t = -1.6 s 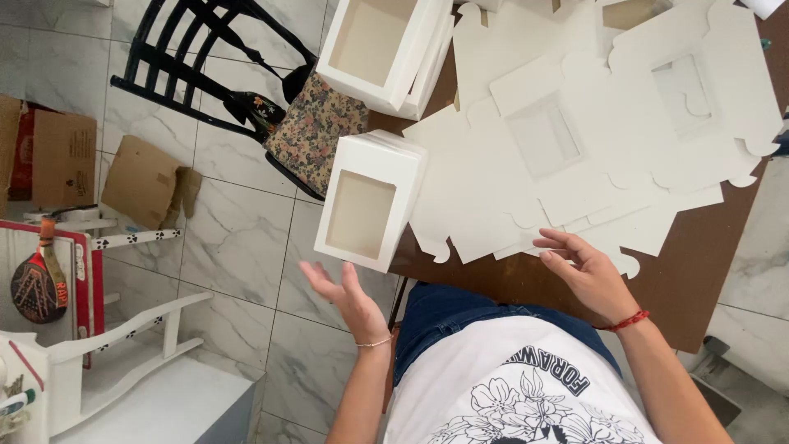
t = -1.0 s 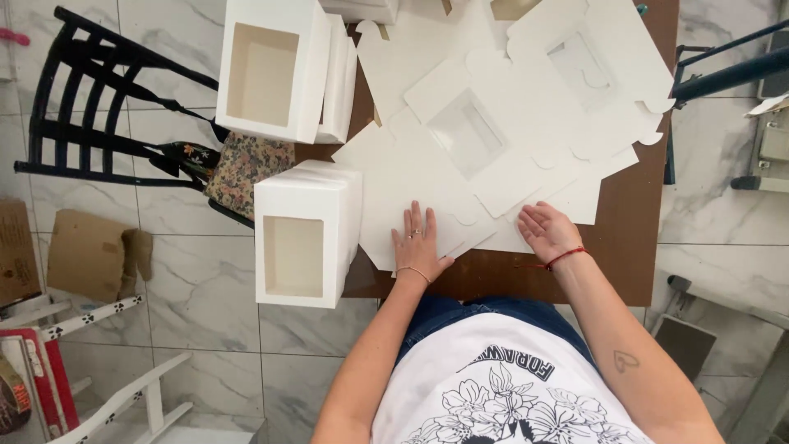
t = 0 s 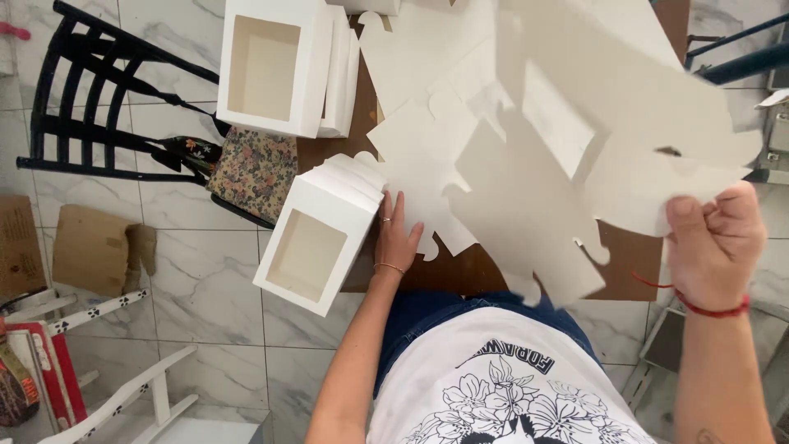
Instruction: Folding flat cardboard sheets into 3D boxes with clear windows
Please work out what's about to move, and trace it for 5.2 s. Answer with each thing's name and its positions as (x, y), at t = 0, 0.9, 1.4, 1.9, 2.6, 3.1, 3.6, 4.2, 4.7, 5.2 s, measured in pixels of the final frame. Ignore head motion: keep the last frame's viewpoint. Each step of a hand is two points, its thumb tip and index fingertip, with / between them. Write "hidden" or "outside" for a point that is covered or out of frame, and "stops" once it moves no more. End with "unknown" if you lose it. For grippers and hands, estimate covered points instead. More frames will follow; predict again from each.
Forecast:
white cardboard box blank with clear window: (586, 148) (686, 156) (686, 189) (633, 115) (497, 137) (482, 136) (482, 144) (504, 133) (504, 132) (501, 122)
left hand: (419, 224)/(399, 193) (526, 91)/(514, 71) (535, 80)/(521, 77) (592, 219)/(523, 252) (444, 206)/(430, 178) (487, 226)/(465, 186) (435, 248)/(416, 230) (441, 229)/(432, 222) (457, 243)/(462, 224) (445, 217)/(463, 207)
right hand: (682, 203)/(713, 205) outside outside (639, 238)/(641, 222) (560, 227)/(579, 192) (495, 233)/(501, 198) (550, 238)/(564, 223) (550, 225)/(562, 219) (520, 250)/(514, 229) (540, 237)/(530, 222)

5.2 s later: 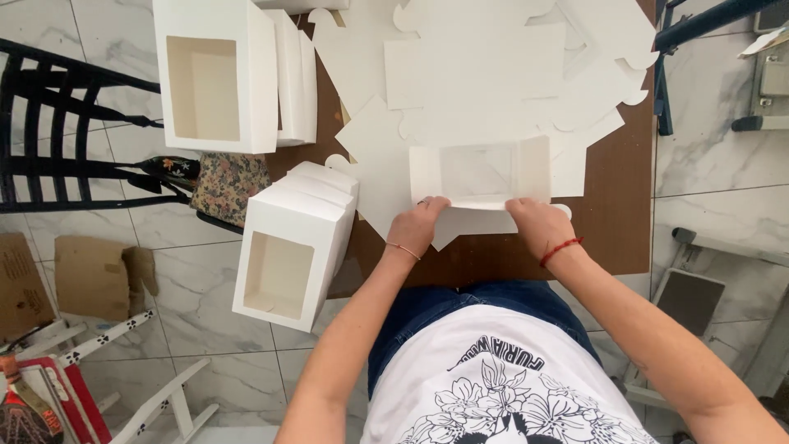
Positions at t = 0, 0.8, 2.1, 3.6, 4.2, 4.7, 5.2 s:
white cardboard box blank with clear window: (476, 109) (509, 122) (603, 148) (503, 150) (499, 145) (494, 144) (503, 135)
left hand: (427, 213)/(445, 202) (538, 211)/(530, 199) (464, 204)/(405, 148) (454, 247)/(425, 231) (442, 236)/(428, 233) (452, 243)/(459, 222) (442, 223)/(447, 223)
right hand: (527, 225)/(515, 210) (558, 208)/(586, 180) (752, 188)/(757, 166) (558, 240)/(571, 228) (547, 237)/(559, 230) (520, 255)/(514, 229) (530, 237)/(524, 232)

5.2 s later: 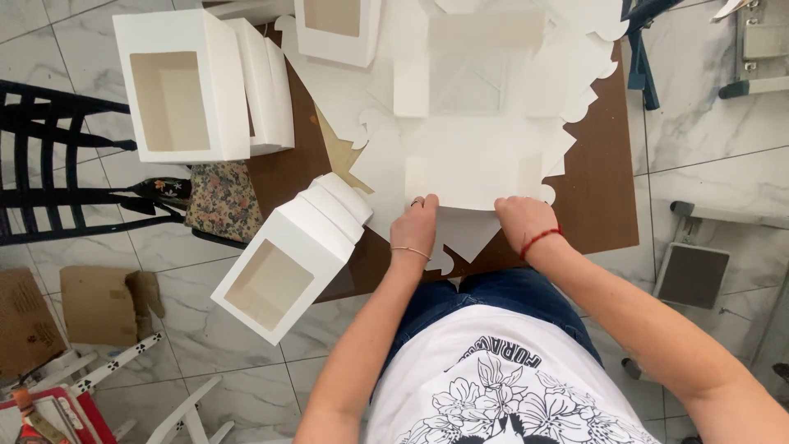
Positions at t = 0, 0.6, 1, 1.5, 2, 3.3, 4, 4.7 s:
white cardboard box blank with clear window: (475, 121) (472, 144) (476, 144) (479, 144) (482, 144) (467, 138) (466, 135) (464, 128)
left hand: (424, 214)/(429, 213) (443, 169)/(405, 147) (424, 168)/(415, 153) (457, 182)/(446, 148) (458, 189)/(453, 150) (516, 209)/(521, 193) (517, 210)/(518, 193) (424, 224)/(405, 185)
right hand: (514, 220)/(507, 216) (518, 167)/(546, 143) (527, 157)/(548, 142) (538, 153)/(541, 129) (513, 177)/(509, 154) (528, 226)/(527, 227) (524, 225)/(525, 227) (452, 231)/(461, 229)

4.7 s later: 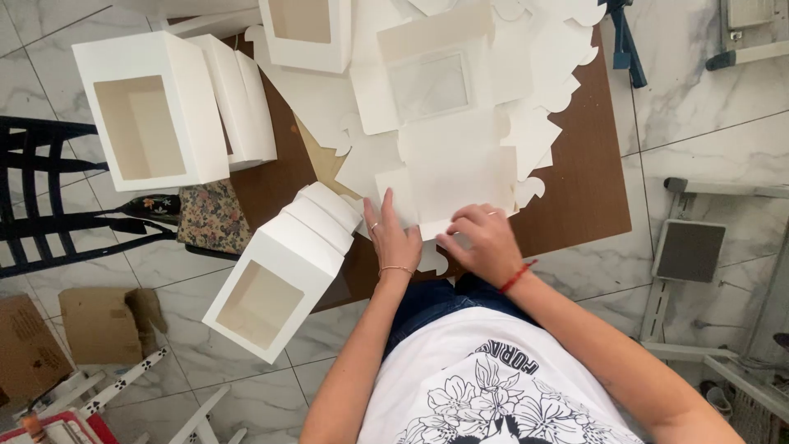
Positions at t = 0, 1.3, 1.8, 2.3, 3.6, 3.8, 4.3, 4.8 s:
white cardboard box blank with clear window: (444, 130) (449, 144) (446, 138) (438, 140) (444, 213) (446, 219) (451, 206) (465, 236)
left hand: (412, 229)/(389, 192) (449, 220)/(449, 218) (458, 217)/(458, 219) (436, 244)/(441, 243) (483, 207)/(486, 213) (488, 222)/(493, 222) (502, 216)/(489, 221) (506, 219)/(492, 223)
right hand: (440, 235)/(449, 233) (467, 254)/(476, 259) (460, 234)/(475, 242) (450, 241)/(472, 240) (486, 209)/(497, 195) (492, 214)/(501, 200) (497, 227)/(508, 225) (518, 226)/(531, 226)

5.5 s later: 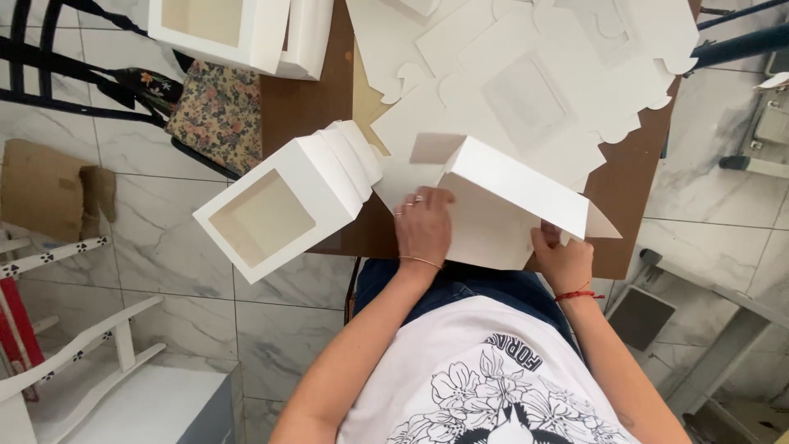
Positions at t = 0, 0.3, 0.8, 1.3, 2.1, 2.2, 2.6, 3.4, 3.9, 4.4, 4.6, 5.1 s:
white cardboard box blank with clear window: (499, 207) (504, 192) (503, 183) (505, 180) (506, 185) (506, 186) (505, 185) (503, 193) (498, 204) (501, 202) (501, 206) (514, 204)
left hand: (437, 210)/(449, 201) (427, 212)/(429, 196) (417, 215)/(427, 207) (422, 208)/(418, 199) (421, 206)/(432, 201) (422, 206)/(427, 192) (426, 206)/(428, 194) (425, 205)/(429, 204) (427, 207)/(427, 214) (427, 205)/(429, 201) (431, 213)/(434, 202) (467, 164)/(464, 171)
right hand: (530, 226)/(549, 252) (466, 231)/(473, 234) (471, 155)/(463, 155) (466, 160)/(465, 159) (463, 164)/(464, 173) (464, 164)/(464, 173) (464, 165)/(461, 172) (466, 166)/(464, 170) (455, 184)/(445, 188) (464, 183)/(447, 184) (473, 189)/(470, 171) (568, 118)/(555, 113)

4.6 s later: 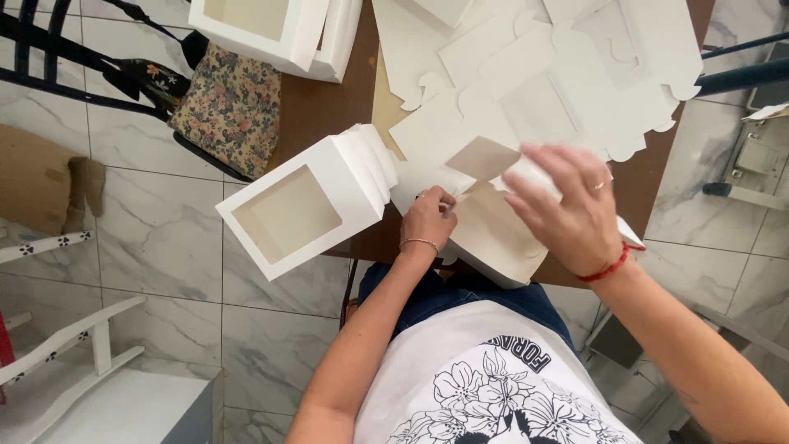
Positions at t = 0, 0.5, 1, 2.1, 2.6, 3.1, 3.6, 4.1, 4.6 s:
white cardboard box blank with clear window: (518, 212) (536, 210) (524, 212) (510, 213) (501, 211) (497, 207) (508, 191) (498, 188) (494, 187)
left hand: (448, 218)/(450, 207) (490, 169)/(488, 176) (505, 170)/(500, 184) (511, 171)/(512, 180) (531, 212)/(528, 215) (545, 302)/(526, 242) (546, 236)/(519, 245) (550, 219)/(522, 236) (539, 215)/(539, 228)
right hand: (504, 193)/(504, 174) (591, 128)/(578, 123) (571, 157)/(564, 159) (540, 177)/(545, 168) (569, 227)/(565, 204) (570, 229)/(568, 230) (587, 209)/(579, 224) (580, 211)/(577, 194) (543, 217)/(565, 180)

